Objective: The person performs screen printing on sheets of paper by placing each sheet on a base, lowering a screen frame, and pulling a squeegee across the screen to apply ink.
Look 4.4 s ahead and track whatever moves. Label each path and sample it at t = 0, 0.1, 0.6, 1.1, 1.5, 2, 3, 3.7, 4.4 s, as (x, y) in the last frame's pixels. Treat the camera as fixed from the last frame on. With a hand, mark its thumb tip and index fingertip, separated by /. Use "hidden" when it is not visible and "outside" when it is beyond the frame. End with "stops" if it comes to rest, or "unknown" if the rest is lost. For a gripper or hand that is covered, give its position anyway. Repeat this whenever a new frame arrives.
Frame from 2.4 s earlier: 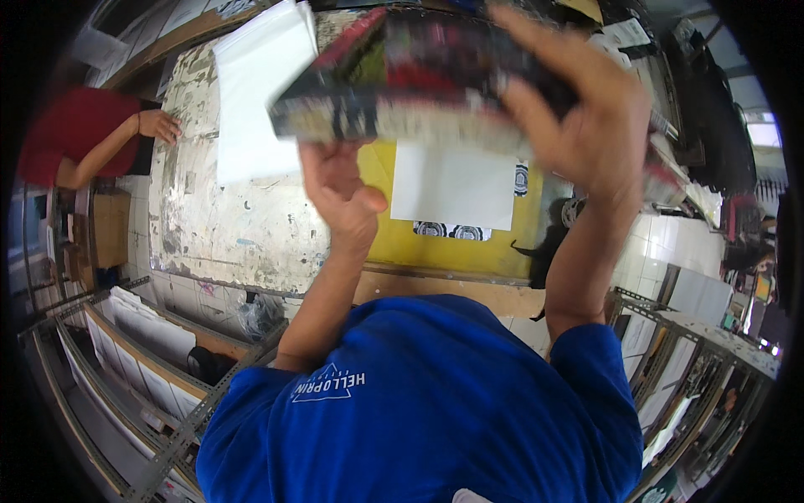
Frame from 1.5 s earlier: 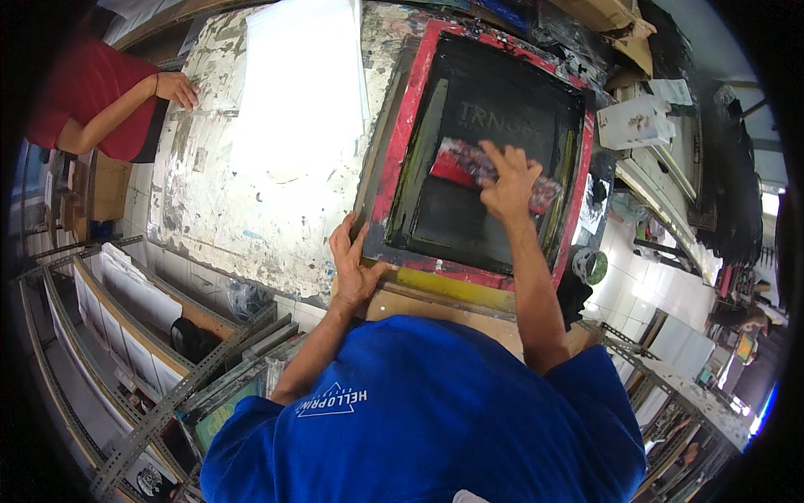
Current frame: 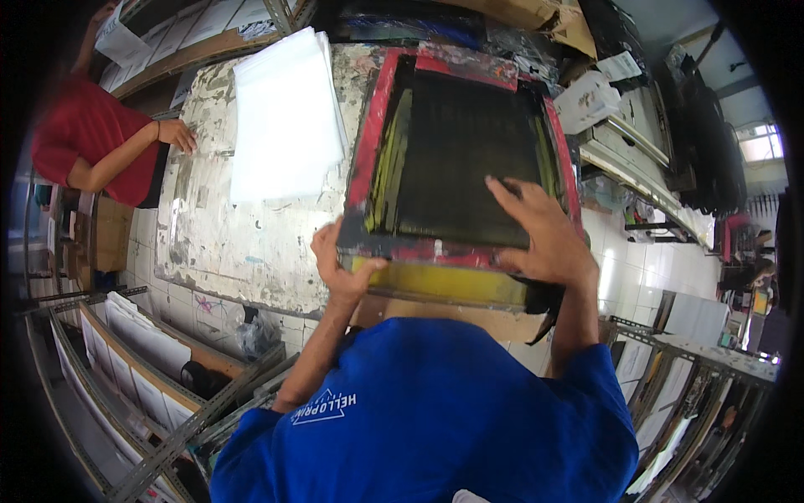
red screen printing frame: (462, 157) (468, 154) (479, 140) (491, 143) (494, 164) (460, 167) stops
left hand: (387, 258)/(341, 219) (382, 235)/(335, 197) (401, 228)/(383, 220) (410, 233)/(388, 211) (381, 235)/(330, 194) (376, 263)/(338, 233) (389, 264)/(348, 235) stops
right hand: (505, 245)/(495, 176) (515, 270)/(503, 210) (544, 209)/(545, 152) (532, 220)/(533, 167) (508, 253)/(506, 214) (571, 181)/(579, 163) (496, 228)/(496, 213) (461, 226)/(460, 217) (443, 233)/(441, 222)

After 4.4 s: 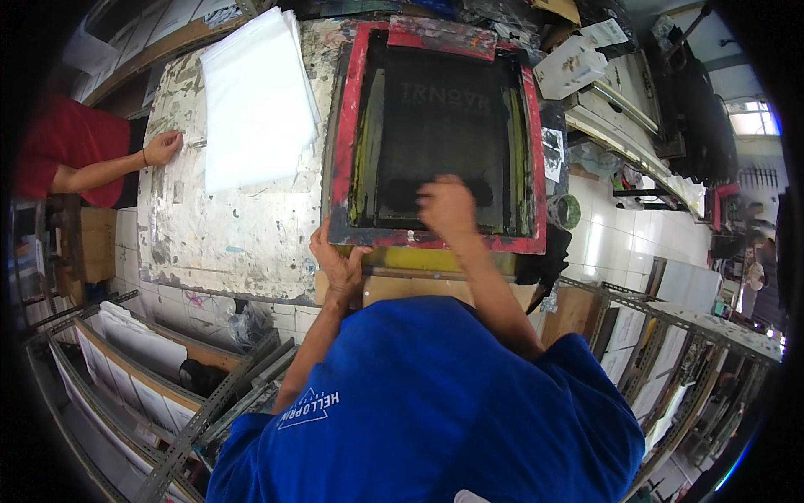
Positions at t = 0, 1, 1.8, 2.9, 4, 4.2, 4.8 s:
red screen printing frame: (440, 132) (454, 147) (454, 138) (455, 126) (457, 129) (461, 129) (439, 134)
black rag: (545, 260) (546, 261) (538, 262) hidden hidden (563, 255) (535, 273)
left hand: (372, 244)/(327, 217) (342, 228)/(315, 207) (354, 226)/(303, 192) (367, 230)/(308, 184) (366, 226)/(305, 181) (366, 225)/(306, 181) (363, 245)/(315, 209)
right hand: (427, 205)/(424, 194) (534, 256)/(556, 250) (532, 259)/(544, 250) unknown

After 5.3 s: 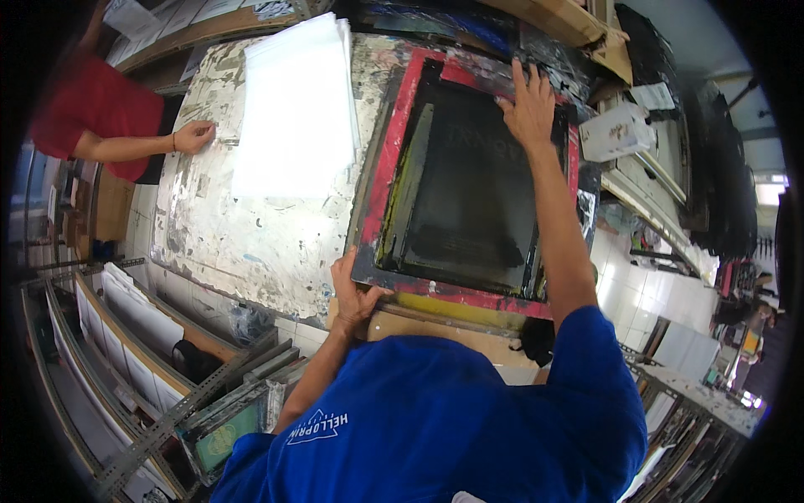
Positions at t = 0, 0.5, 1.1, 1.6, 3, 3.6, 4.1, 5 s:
red screen printing frame: (471, 182) (470, 180) (473, 182) (469, 183) (468, 181) (476, 188) (503, 177) (519, 170)
ink-stained red squeegee: (490, 79) (484, 74) (491, 195) (460, 263) (489, 81) (502, 71) stops
white sheet of paper: hidden hidden hidden hidden hidden hidden (471, 270) (439, 233)
left hand: (391, 287)/(353, 247) (395, 291)/(354, 250) (393, 286)/(354, 245) (395, 285)/(357, 241) (387, 293)/(358, 251) (385, 278)/(337, 238) (404, 232)/(378, 217) (363, 205)/(341, 172)
right hand: (503, 99)/(519, 62) (496, 82)/(489, 58) (515, 207)/(513, 168) (474, 268)/(465, 224) (489, 85)/(483, 48) (515, 286)/(519, 220) (577, 270)/(599, 227) (594, 258)/(623, 206)

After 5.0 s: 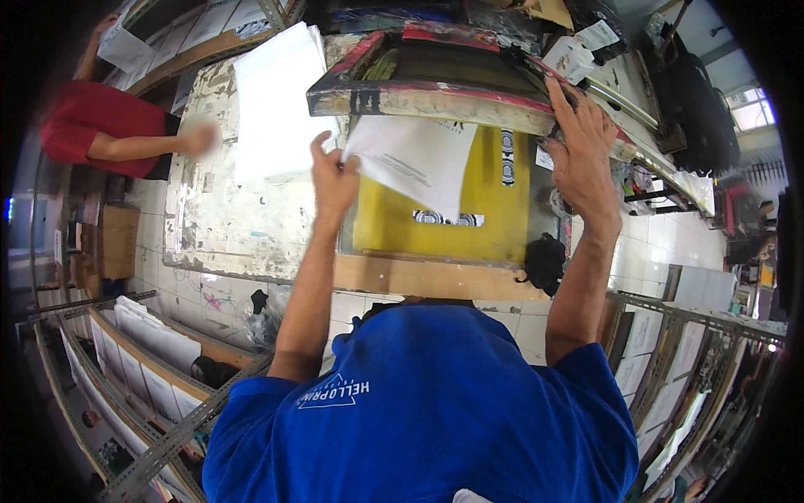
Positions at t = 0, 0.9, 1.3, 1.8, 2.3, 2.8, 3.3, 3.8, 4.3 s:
red screen printing frame: (459, 78) (464, 81) (459, 85) (464, 78) (468, 73) (470, 74) (461, 68) (463, 93) (460, 127)
white sheet of paper: (415, 157) (247, 181) (161, 57) stops
left hand: (351, 161)/(328, 137) (195, 220)/(190, 226) (380, 206)/(373, 216) (378, 207)/(375, 195) (339, 196)/(325, 182) (354, 166)/(341, 149) (342, 143)/(324, 125) (334, 147)/(329, 121) (362, 194)/(353, 190)
right hand: (550, 139)/(548, 77) (566, 152)/(563, 86) (569, 152)/(569, 83) (574, 137)/(577, 71) (561, 126)/(567, 60) (563, 133)/(568, 68) (567, 121)/(569, 55) (540, 156)/(553, 97) (578, 198)/(586, 182)

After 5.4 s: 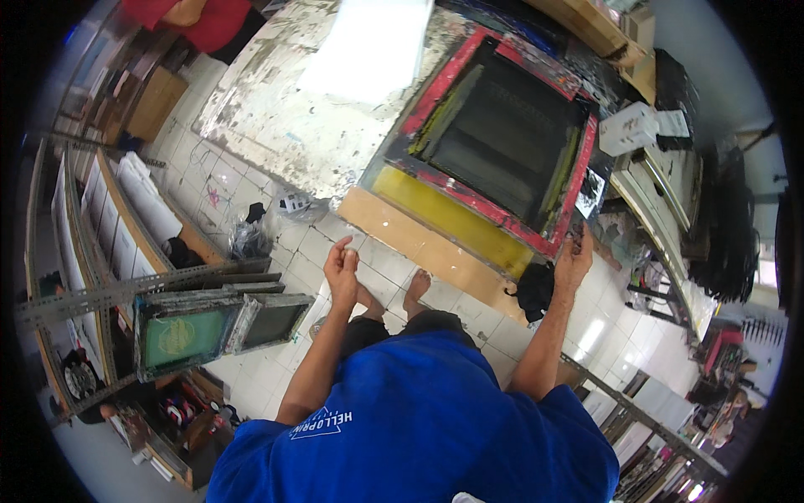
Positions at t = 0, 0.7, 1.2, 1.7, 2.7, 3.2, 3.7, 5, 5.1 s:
small white plastic jug: hidden hidden hidden (380, 189) (356, 216) (319, 279) (316, 250) (596, 101) (594, 100)
white jug cap: hidden hidden hidden (378, 183) (358, 229) (311, 278) (271, 234) (335, 164) (334, 164)
left hand: (354, 249)/(349, 236) (326, 354)/(322, 353) (369, 349)/(355, 347) (390, 357)/(366, 355) (382, 355)/(362, 348) (320, 302)/(295, 270) (261, 268)/(258, 211) (341, 168)/(334, 159) (341, 169)/(334, 159)
right hand: (568, 236)/(582, 221) (422, 238)/(425, 215) (371, 275)/(367, 262) (382, 197)/(390, 184) (362, 232)/(362, 214) (325, 290)/(320, 262) (319, 283)/(330, 230) (592, 112)/(607, 90) (590, 110)/(604, 88)

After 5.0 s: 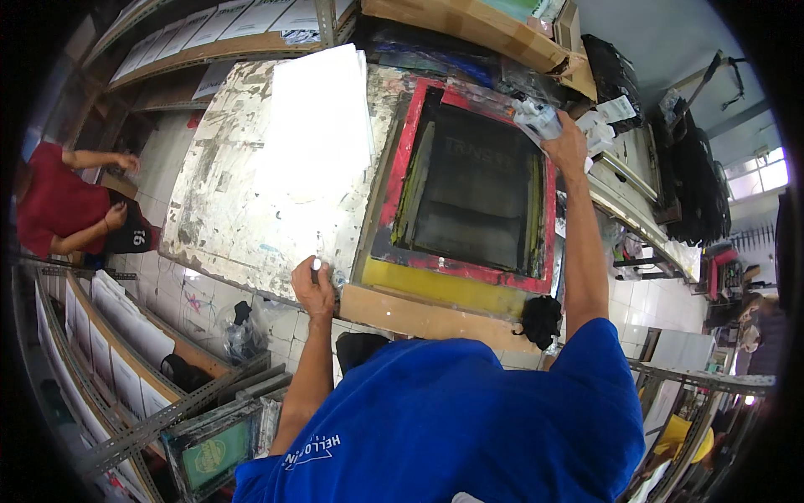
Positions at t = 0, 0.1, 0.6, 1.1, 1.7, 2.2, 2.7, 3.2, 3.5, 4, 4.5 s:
small white plastic jug: (548, 126) (545, 124) (540, 130) (540, 130) (539, 130) (539, 128) (535, 125) (516, 115) (404, 218) (311, 363) (337, 367)
white jug cap: (317, 264) (315, 265) (316, 266) (317, 266) (316, 267) (316, 266) (316, 265) (307, 262) (276, 260) (265, 379) (325, 372)
left hand: (323, 266)/(313, 258) (323, 267)/(313, 259) (324, 267)/(314, 261) (324, 268)/(313, 262) (324, 268)/(313, 262) (325, 268)/(313, 261) (324, 268)/(313, 262) (315, 261)/(305, 254) (287, 268)/(259, 247) (277, 383)/(262, 372) (313, 396)/(299, 385)
right hand: (546, 138)/(555, 110) (543, 135)/(552, 109) (537, 133)/(538, 109) (540, 131)/(537, 109) (539, 131)/(535, 110) (538, 129)/(534, 107) (534, 128)/(531, 105) (513, 125)/(532, 96) (405, 247)/(415, 186) (326, 378)/(308, 342) (341, 373)/(333, 351)

